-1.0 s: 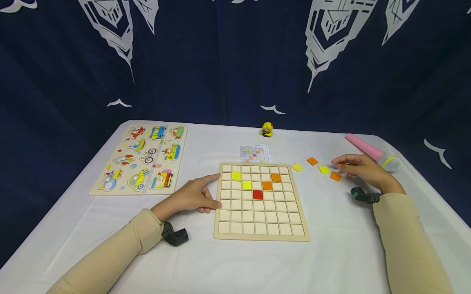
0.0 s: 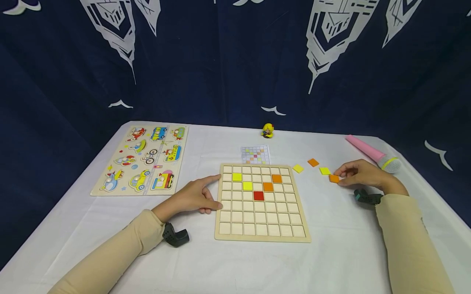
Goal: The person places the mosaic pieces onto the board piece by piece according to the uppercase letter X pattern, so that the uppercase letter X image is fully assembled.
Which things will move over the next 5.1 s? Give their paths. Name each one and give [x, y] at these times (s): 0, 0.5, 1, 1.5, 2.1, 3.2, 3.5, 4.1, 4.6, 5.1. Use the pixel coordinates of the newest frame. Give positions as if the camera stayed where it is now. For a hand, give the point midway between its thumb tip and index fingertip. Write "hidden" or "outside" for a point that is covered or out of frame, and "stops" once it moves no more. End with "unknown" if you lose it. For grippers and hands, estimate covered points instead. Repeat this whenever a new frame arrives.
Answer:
orange square mosaic tile: [334, 178] [325, 172] [309, 170] [294, 173] [282, 179] [264, 191] [258, 195] [250, 205] stops
right hand: [342, 179] [332, 174] [316, 172] [303, 176] [291, 182] [274, 194] [268, 197] [260, 206] [258, 207] [278, 181]

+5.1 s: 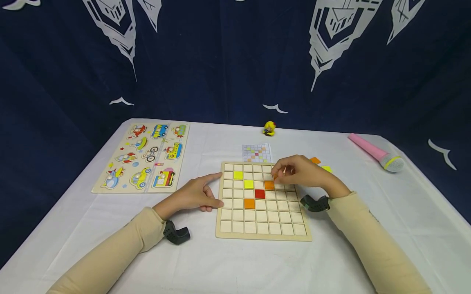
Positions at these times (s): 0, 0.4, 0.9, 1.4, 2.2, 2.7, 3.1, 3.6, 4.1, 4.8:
yellow square mosaic tile: [300, 167] [300, 167] [300, 167] [300, 166] [298, 171] [287, 177] [278, 186] [274, 197] [273, 204] [272, 205]
right hand: [280, 180] [299, 158] [306, 163] [306, 167] [304, 173] [294, 181] [286, 188] [281, 199] [280, 206] [284, 188]

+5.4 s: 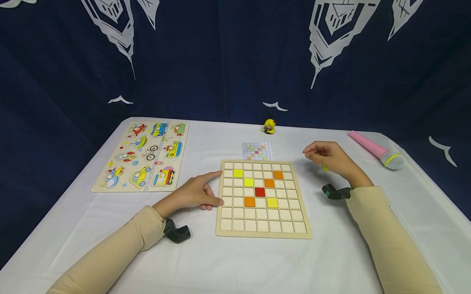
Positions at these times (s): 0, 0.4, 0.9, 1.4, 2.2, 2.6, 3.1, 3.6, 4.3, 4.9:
orange square mosaic tile: [315, 158] [315, 158] [315, 158] [315, 159] [310, 162] [309, 158] [293, 166] [278, 178] [257, 192] [245, 203]
right hand: [310, 154] [321, 150] [328, 151] [323, 156] [318, 162] [316, 159] [302, 168] [285, 180] [265, 195] [253, 206]

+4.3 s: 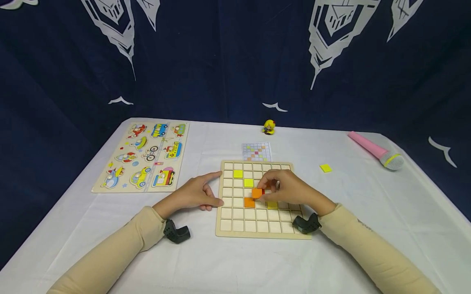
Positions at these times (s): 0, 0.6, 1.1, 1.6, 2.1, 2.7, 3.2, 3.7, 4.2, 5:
orange square mosaic tile: [257, 193] [245, 203] [239, 211] stops
yellow square mosaic tile: [326, 168] [326, 168] [326, 168] [326, 168] [326, 168] [326, 168] [326, 168] [326, 168] [326, 168] [316, 177]
right hand: [265, 195] [253, 206] [248, 214] [246, 214] [266, 198] [303, 181] [330, 164] [342, 163] [335, 166] [324, 180]

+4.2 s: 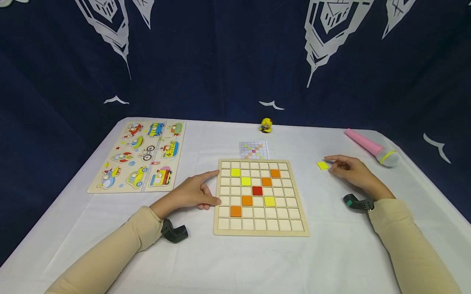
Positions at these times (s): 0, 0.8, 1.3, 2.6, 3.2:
yellow square mosaic tile: [322, 165] [313, 175] [303, 180] [284, 208] [283, 212]
right hand: [331, 164] [321, 178] [312, 182] [294, 210] [294, 214]

